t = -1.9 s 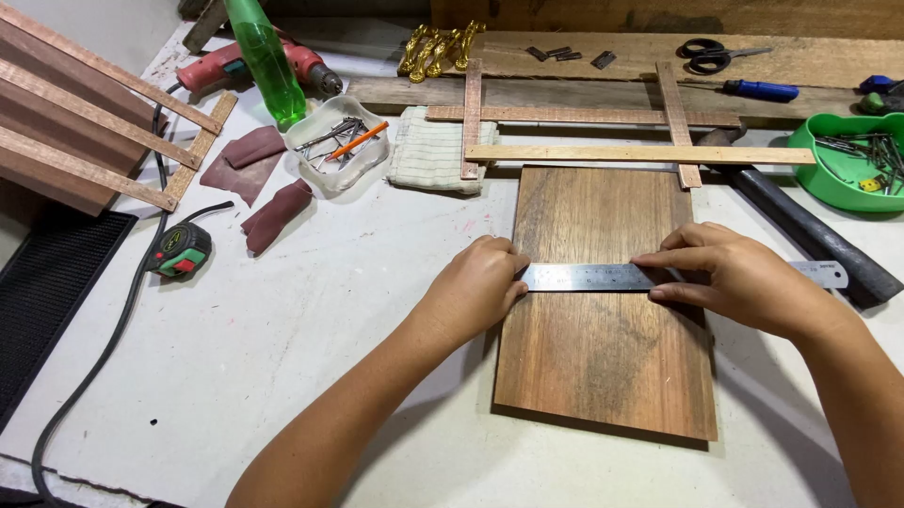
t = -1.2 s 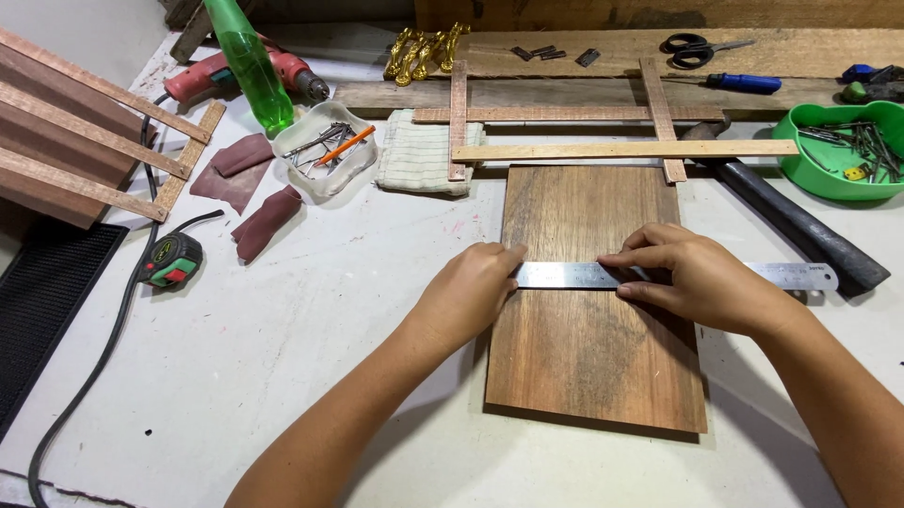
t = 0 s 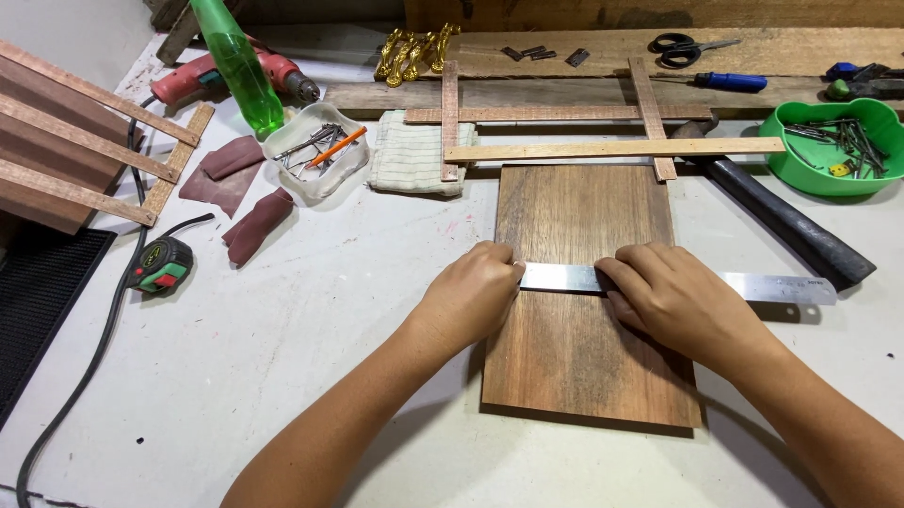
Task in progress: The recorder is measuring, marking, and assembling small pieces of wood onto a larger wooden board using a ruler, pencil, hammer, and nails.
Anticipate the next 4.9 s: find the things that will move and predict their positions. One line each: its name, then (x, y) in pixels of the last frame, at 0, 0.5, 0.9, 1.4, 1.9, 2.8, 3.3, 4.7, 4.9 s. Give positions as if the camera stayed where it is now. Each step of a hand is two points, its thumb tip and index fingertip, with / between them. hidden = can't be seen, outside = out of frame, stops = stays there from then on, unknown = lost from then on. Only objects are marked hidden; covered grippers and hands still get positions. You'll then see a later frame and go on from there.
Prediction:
orange pencil: (336, 147) (336, 147) (336, 147) (336, 147) (336, 147) (299, 143) (310, 142) (636, 236) (640, 238)
left hand: (518, 271)/(509, 278) (516, 274)/(505, 280) (515, 274)/(509, 275) (534, 288)/(543, 268) (537, 291)/(528, 268) (290, 159)/(288, 153) (295, 153)/(302, 147) (553, 287)/(555, 262) (541, 286)/(552, 269)
right hand: (611, 297)/(607, 263) (610, 295)/(618, 264) (633, 300)/(610, 269) (630, 297)/(609, 266) (580, 274)/(574, 252) (300, 145)/(286, 134) (311, 131)/(293, 120) (605, 243)/(602, 242) (608, 241)/(609, 245)

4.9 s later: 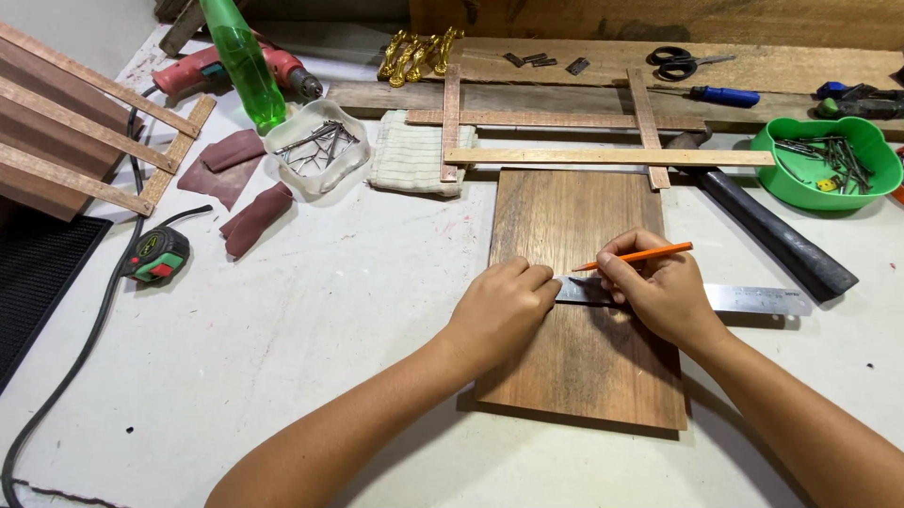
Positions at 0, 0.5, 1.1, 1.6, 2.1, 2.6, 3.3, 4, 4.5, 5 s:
orange pencil: (634, 257) (610, 301) (631, 297) (630, 314) (629, 307) (611, 308) (616, 306) (626, 293) (626, 263) (625, 267)
left hand: (538, 302)/(549, 286) (546, 290)/(549, 282) (553, 305)/(560, 268) (548, 320)/(545, 296) (538, 318)/(545, 297) (497, 316)/(481, 284) (503, 311)/(497, 292) (514, 313)/(496, 303) stops
right hand: (603, 260)/(604, 263) (586, 303)/(587, 279) (594, 308)/(596, 270) (591, 322)/(591, 294) (594, 320)/(590, 288) (576, 320)/(571, 295) (577, 314)/(573, 292) (588, 303)/(581, 281) (588, 282)/(591, 279) (585, 282)/(588, 277)

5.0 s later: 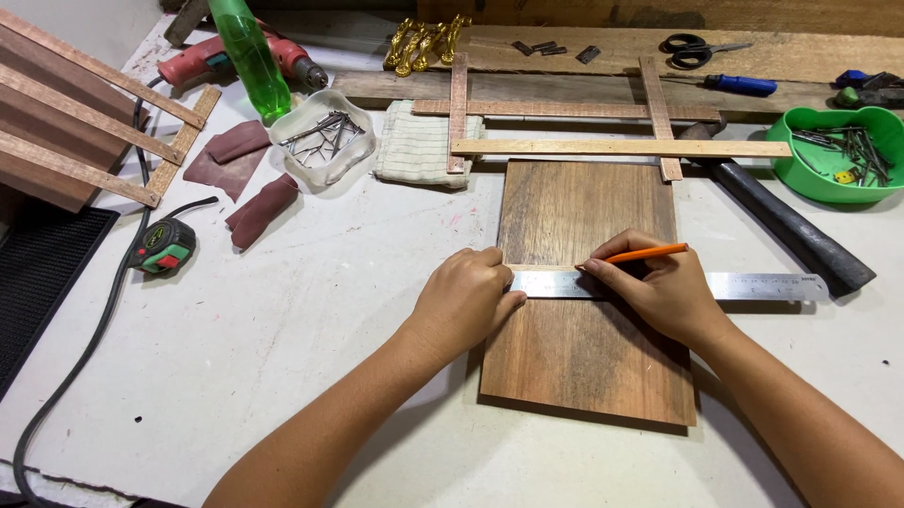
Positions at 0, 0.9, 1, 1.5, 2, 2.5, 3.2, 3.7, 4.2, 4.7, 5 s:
steel ruler: (664, 286) (675, 274) (643, 262) (566, 316) stops
orange pencil: (633, 255) (661, 262) (664, 253) (605, 240) (640, 238) (638, 229) (636, 238) (645, 233) (642, 238) (629, 245) (627, 245)
left hand: (519, 301)/(502, 290) (543, 285)/(536, 222) (557, 258)/(530, 167) (564, 309)/(551, 231) (573, 316)/(551, 233) (575, 318)/(559, 233) (572, 319)/(561, 234) stops
right hand: (592, 270)/(595, 266) (616, 282)/(628, 256) (611, 269)/(626, 245) (564, 250)/(587, 245) (615, 223)/(587, 230) (602, 237)/(610, 241) (599, 245)/(609, 254) (619, 231)/(608, 234) (617, 234)/(609, 239) (599, 252)/(602, 264) (598, 252)/(602, 265)

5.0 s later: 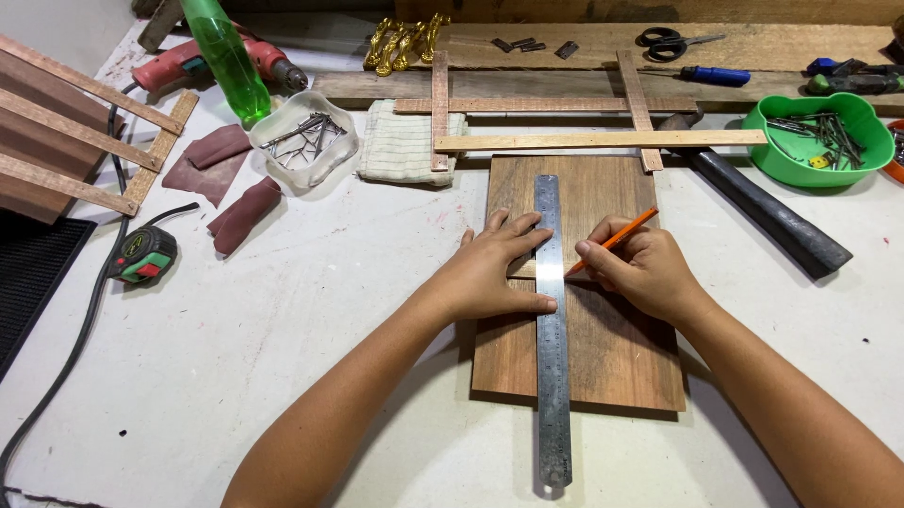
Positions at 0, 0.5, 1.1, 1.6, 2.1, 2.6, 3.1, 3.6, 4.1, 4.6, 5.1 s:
steel ruler: (551, 319) (550, 317) (551, 318) (552, 318) (551, 316) (551, 318) (548, 295) stops
orange pencil: (612, 241) (610, 241) (617, 230) (612, 238) (617, 235) (630, 228) (605, 239) (527, 210) (324, 173) (303, 138) (316, 146)
left hand: (554, 321)/(549, 234) (554, 319)/(547, 234) (555, 319)/(548, 234) (556, 319)/(549, 234) (554, 319)/(548, 233) (554, 318)/(547, 234) (552, 251)/(572, 234) (523, 229)/(524, 224) (285, 177)/(282, 173) (281, 138)/(282, 134) (326, 162)/(327, 151)
right hand: (583, 250)/(588, 262) (582, 250)/(587, 262) (587, 234)/(589, 245) (583, 248)/(587, 259) (588, 241)/(589, 251) (603, 225)/(588, 224) (604, 260)/(589, 223) (539, 230)/(538, 207) (301, 183)/(298, 168) (272, 132)/(265, 119) (325, 158)/(322, 117)

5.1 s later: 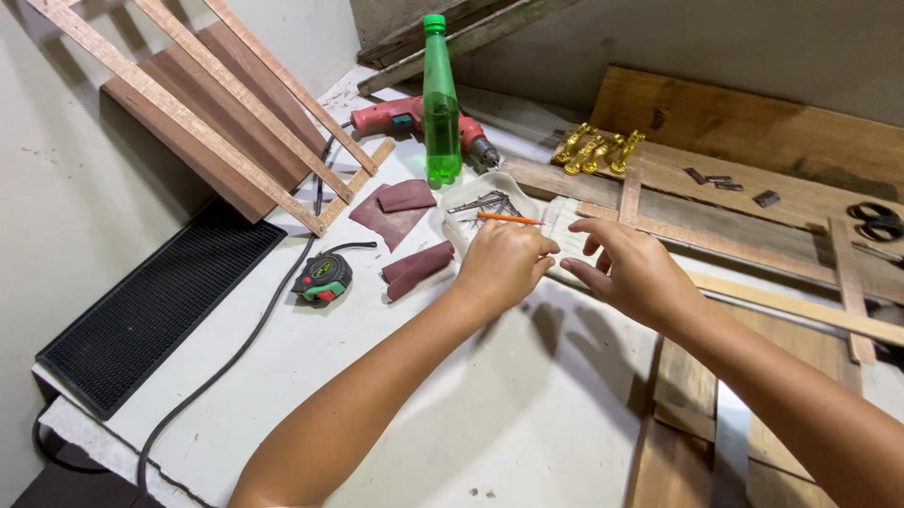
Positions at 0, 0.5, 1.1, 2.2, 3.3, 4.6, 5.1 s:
steel ruler: (732, 437) outside (675, 440) (474, 306) (508, 328) stops
short wooden strip: (749, 435) (749, 435) (749, 435) (749, 435) (749, 435) (711, 425) (737, 389)
long pale wooden strip: (791, 306) (791, 306) (791, 306) (791, 306) (782, 339) (817, 467) (816, 467)
left hand: (552, 265)/(555, 253) outside/(712, 488) (689, 503)/(659, 449) (507, 327)/(491, 300) (699, 332)/(712, 326) (717, 440)/(752, 416) (700, 424)/(698, 384)
right hand: (565, 268)/(573, 227) outside/(721, 482) (722, 484)/(700, 427) (517, 319)/(507, 288) (837, 380)/(825, 344) (809, 479)/(796, 435) (856, 450)/(845, 416)

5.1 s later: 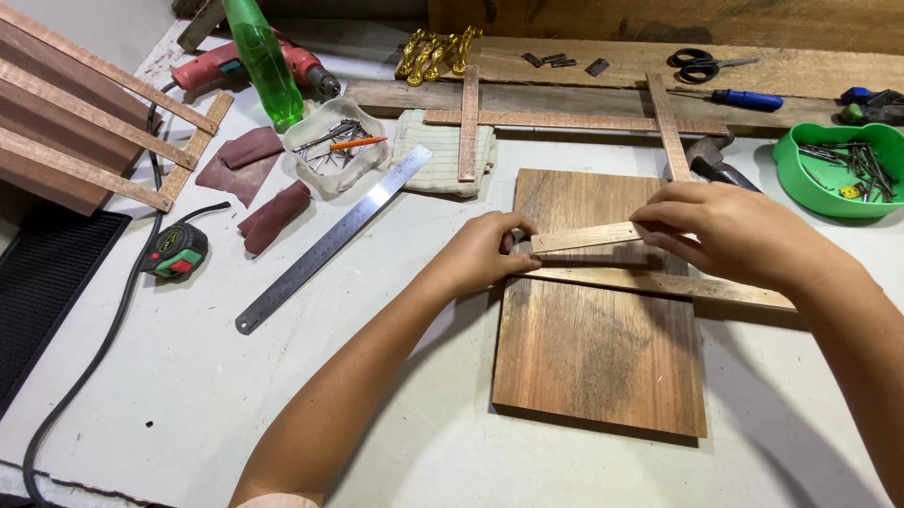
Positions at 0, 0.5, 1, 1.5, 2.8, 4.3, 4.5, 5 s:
short wooden strip: (588, 236) (590, 286) (581, 289) (573, 282) (546, 272) (554, 269) (554, 268) (554, 260)
long pale wooden strip: (685, 286) (690, 281) (689, 281) (683, 258) (670, 244) stops
left hand: (537, 267)/(534, 235) (538, 251)/(528, 243) (600, 295)/(559, 242) (586, 306)/(564, 239) (566, 293)/(542, 228) (574, 319)/(548, 216) (575, 313)/(550, 222) (577, 300)/(549, 212)
right hand: (641, 240)/(635, 217) (576, 297)/(591, 256) (603, 283)/(596, 249) (598, 269)/(583, 244) (577, 254)/(567, 227) stops

